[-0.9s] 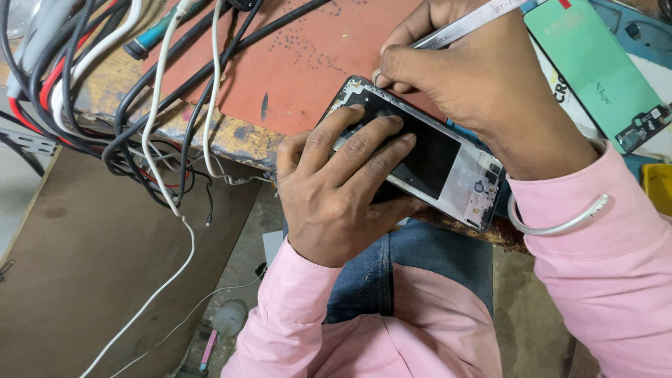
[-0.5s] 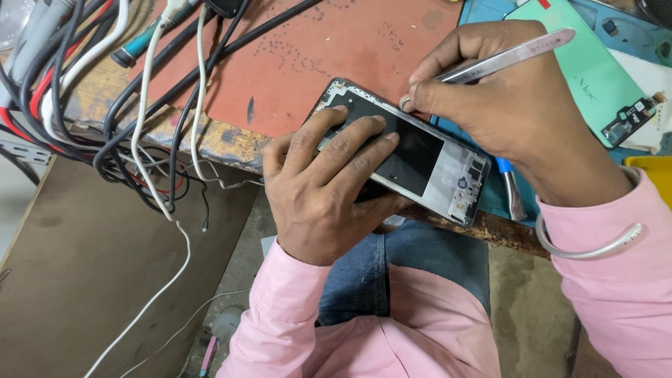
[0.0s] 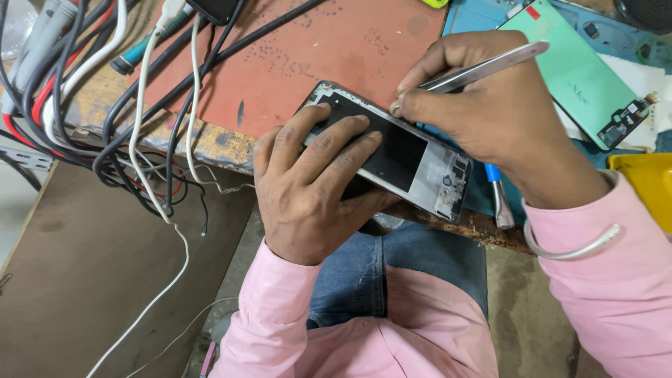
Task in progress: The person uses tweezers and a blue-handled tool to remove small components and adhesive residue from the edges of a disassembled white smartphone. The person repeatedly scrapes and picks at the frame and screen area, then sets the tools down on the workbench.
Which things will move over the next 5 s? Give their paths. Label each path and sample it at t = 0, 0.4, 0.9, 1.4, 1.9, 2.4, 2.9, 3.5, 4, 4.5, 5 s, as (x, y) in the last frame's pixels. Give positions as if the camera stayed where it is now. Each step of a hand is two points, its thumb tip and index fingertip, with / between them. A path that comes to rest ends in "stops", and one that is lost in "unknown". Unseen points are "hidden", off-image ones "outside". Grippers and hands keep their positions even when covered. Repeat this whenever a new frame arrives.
disassembled white smartphone: (382, 151) (331, 130) (326, 130) (328, 136) (331, 137) (332, 140) (329, 139) (325, 138) (324, 141) (324, 137) (329, 148)
metal tweezers: (472, 73) (387, 30) (450, 55) (485, 75) (504, 85) (507, 87) (456, 62) (443, 60) (515, 97) (474, 78) (486, 88)
left hand: (394, 190)/(373, 136) (358, 167)/(313, 115) (354, 168)/(310, 119) (351, 173)/(311, 126) (352, 172)/(315, 127) (352, 176)/(315, 131) (355, 172)/(315, 126) (352, 175)/(308, 126) (346, 175)/(308, 131) (348, 173)/(308, 128) (355, 183)/(315, 138)
right hand: (398, 101)/(404, 93) (320, 73)/(331, 64) (370, 91)/(373, 85) (408, 104)/(409, 100) (422, 114)/(425, 106) (432, 119)/(432, 113) (371, 100)/(379, 88) (357, 98)/(365, 86) (429, 127)/(433, 115) (393, 113)/(395, 102) (411, 129)/(411, 116)

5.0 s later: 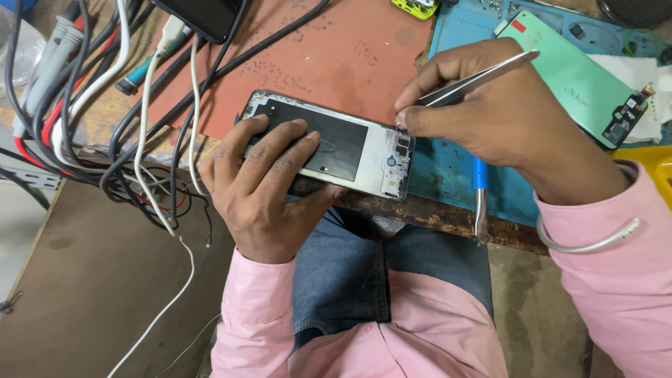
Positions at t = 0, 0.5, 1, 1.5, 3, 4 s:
disassembled white smartphone: (326, 145) (325, 138) (331, 122) (339, 112) (351, 163) (376, 208)
metal tweezers: (470, 83) (494, 77) (528, 52) (536, 12) (437, 92) hidden
blue-handled brush tool: (480, 184) (480, 184) (480, 184) (480, 184) (503, 137) (408, 71)
left hand: (352, 177)/(313, 136) (344, 170)/(308, 128) (353, 149)/(312, 113) (353, 153)/(325, 101) (379, 202)/(351, 163) (396, 251)/(373, 205)
right hand: (402, 124)/(401, 112) (413, 86)/(409, 75) (476, 35)/outside outside/(461, 14) (511, 161)/(539, 108) (416, 84)/(406, 15)

